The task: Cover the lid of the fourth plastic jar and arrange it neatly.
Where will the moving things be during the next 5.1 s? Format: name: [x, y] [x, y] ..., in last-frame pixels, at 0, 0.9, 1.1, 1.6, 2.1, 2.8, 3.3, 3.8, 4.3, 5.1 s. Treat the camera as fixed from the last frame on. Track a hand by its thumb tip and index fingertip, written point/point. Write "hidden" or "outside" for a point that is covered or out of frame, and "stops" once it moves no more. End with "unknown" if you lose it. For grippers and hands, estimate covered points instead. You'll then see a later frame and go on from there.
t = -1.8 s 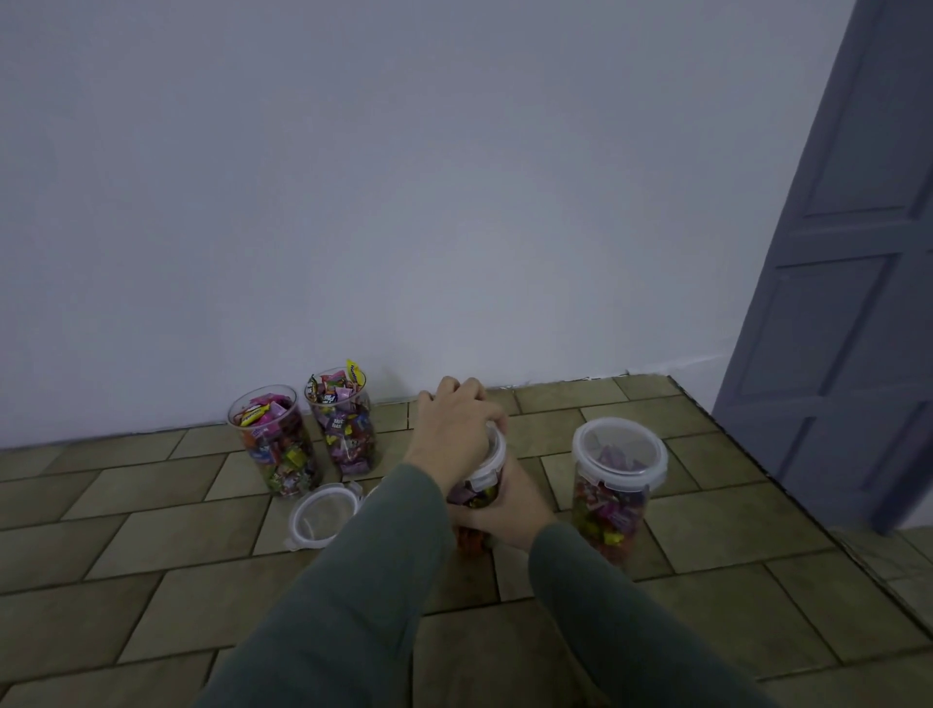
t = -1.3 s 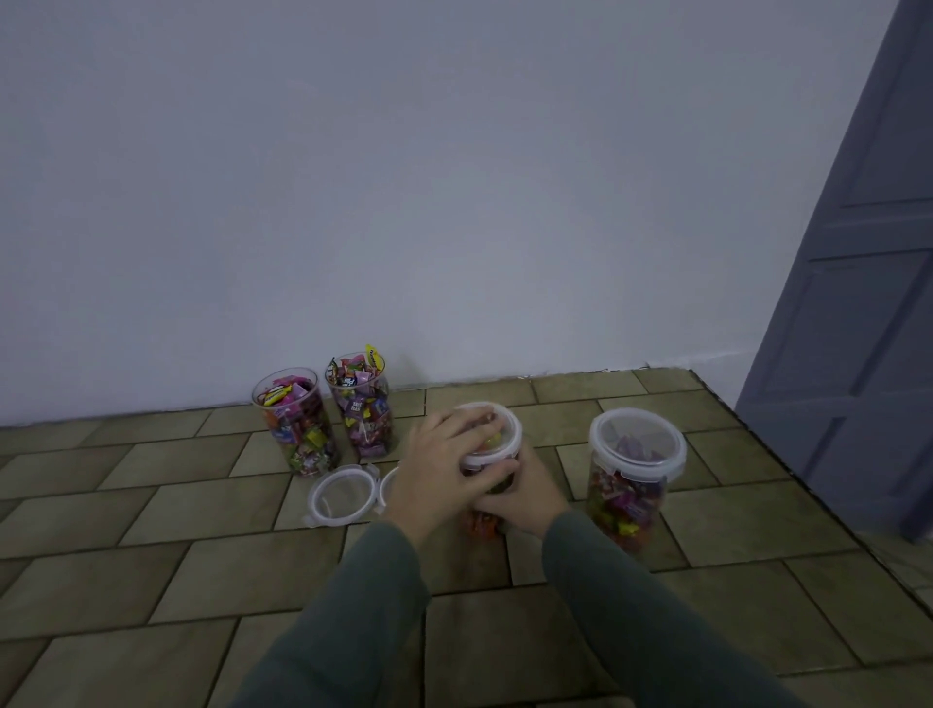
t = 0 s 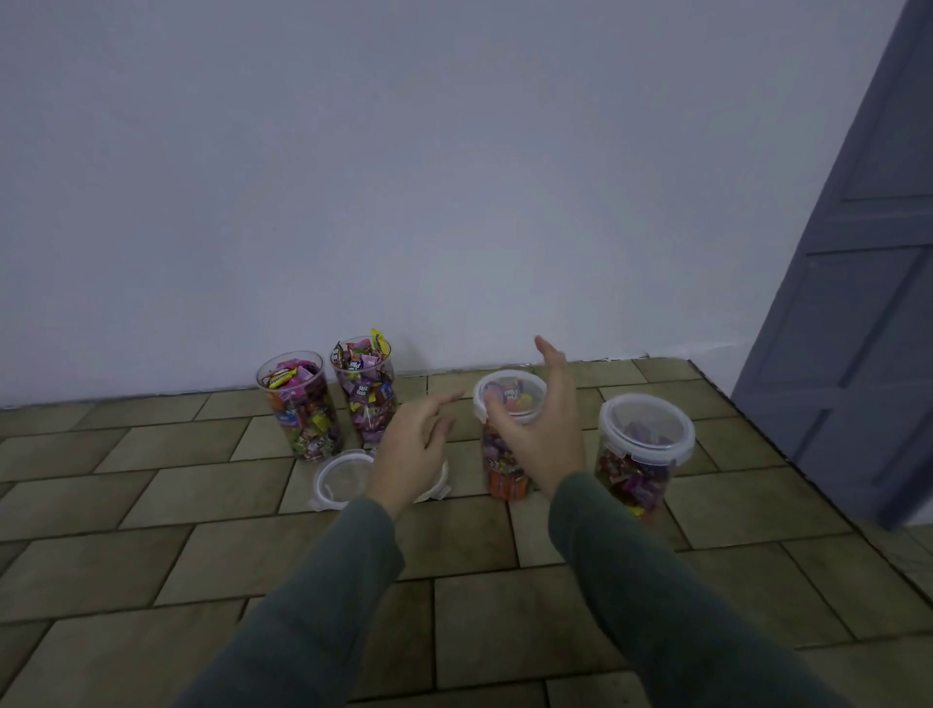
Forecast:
clear jar of purple-wrapped candy: [369, 393] [365, 386] [374, 386] [409, 448] [414, 474] [418, 489] [419, 491] [421, 491] [417, 468] [434, 445]
round translucent plastic lid: [430, 479] [386, 464] [368, 438] [353, 399] [401, 425] [414, 426] [419, 431] [407, 429] [411, 426] [427, 410]
left hand: [446, 414]/[459, 390] [398, 490]/[405, 482] [383, 446]/[385, 447] [349, 360]/[371, 375] [381, 383]/[385, 410] [439, 411]/[443, 385] [439, 410]/[429, 398] [453, 423]/[426, 385] [413, 414]/[384, 405] [344, 500]/[345, 481]
right hand: [490, 395]/[532, 339] [343, 394]/[381, 352] [348, 401]/[376, 369] [383, 459]/[422, 413] [381, 490]/[418, 429] [383, 494]/[421, 408] [385, 496]/[418, 415] [388, 483]/[424, 431] [387, 487]/[440, 430] [335, 480]/[359, 484]

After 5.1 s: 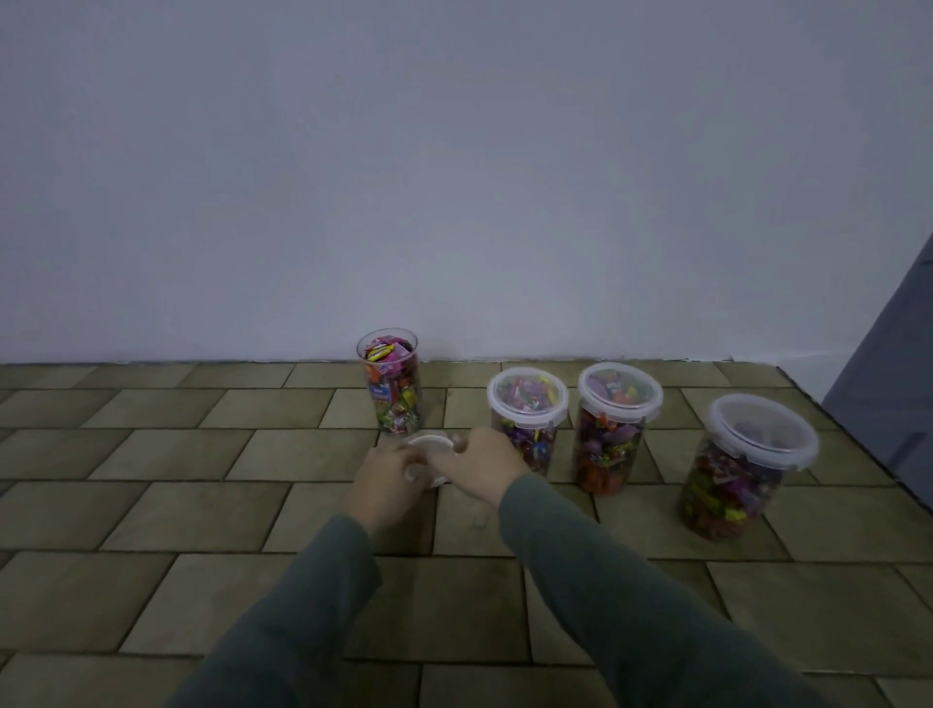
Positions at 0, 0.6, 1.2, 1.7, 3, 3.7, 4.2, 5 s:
clear candy jar with blue label: [392, 382] [392, 382] [415, 411] [427, 459] [432, 488] [433, 471] [434, 468] [441, 462]
round translucent plastic lid: [429, 455] [420, 455] [364, 417] [421, 416] [437, 414] [423, 425] [428, 422] [435, 417]
left hand: [433, 474]/[432, 456] [420, 478]/[422, 464] [353, 386]/[372, 385] [420, 369]/[426, 379] [471, 422]/[440, 404] [427, 464]/[437, 419] [397, 406]/[392, 407] [459, 479]/[435, 410]
right hand: [434, 453]/[452, 460] [371, 392]/[417, 345] [374, 416]/[417, 375] [398, 466]/[408, 423] [406, 481]/[419, 430] [409, 486]/[427, 416] [405, 487]/[434, 415] [483, 411]/[483, 402]

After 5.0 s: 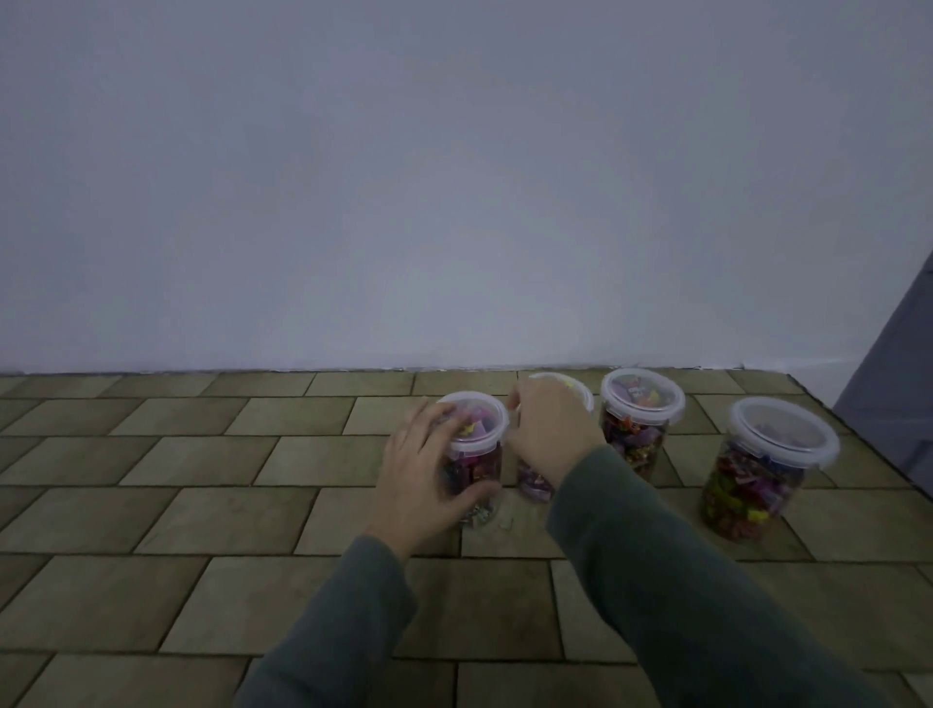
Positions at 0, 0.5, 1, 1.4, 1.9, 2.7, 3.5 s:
clear candy jar with blue label: [472, 464] [484, 453] [477, 385] [474, 342] stops
clear jar of purple-wrapped candy: [545, 445] [540, 429] [523, 377] [515, 343] stops
clear jar of orange and purple candy: [636, 425] [636, 425] [636, 425] [636, 425] [636, 425] [620, 418] [573, 348]
clear jar of yellow and mixed candy: [761, 472] [761, 472] [761, 472] [761, 472] [761, 472] [709, 427] [628, 346]
round translucent plastic lid: [469, 419] [478, 408] [473, 352] [470, 311] stops
round translucent plastic lid: [558, 391] [548, 387] [528, 339] [520, 309] stops
round translucent plastic lid: [643, 394] [643, 394] [643, 394] [643, 394] [643, 394] [625, 385] [575, 316]
left hand: [493, 479]/[467, 414] [491, 473]/[483, 411] [476, 403]/[474, 356] [473, 353]/[472, 315] [569, 365]/[574, 337] [636, 464]/[641, 401] [573, 363]/[583, 330]
right hand: [515, 413]/[513, 406] [535, 423]/[544, 366] [518, 370]/[522, 318] [509, 340]/[518, 297] [572, 334]/[571, 316] [698, 415]/[699, 360] [633, 333]/[621, 291]

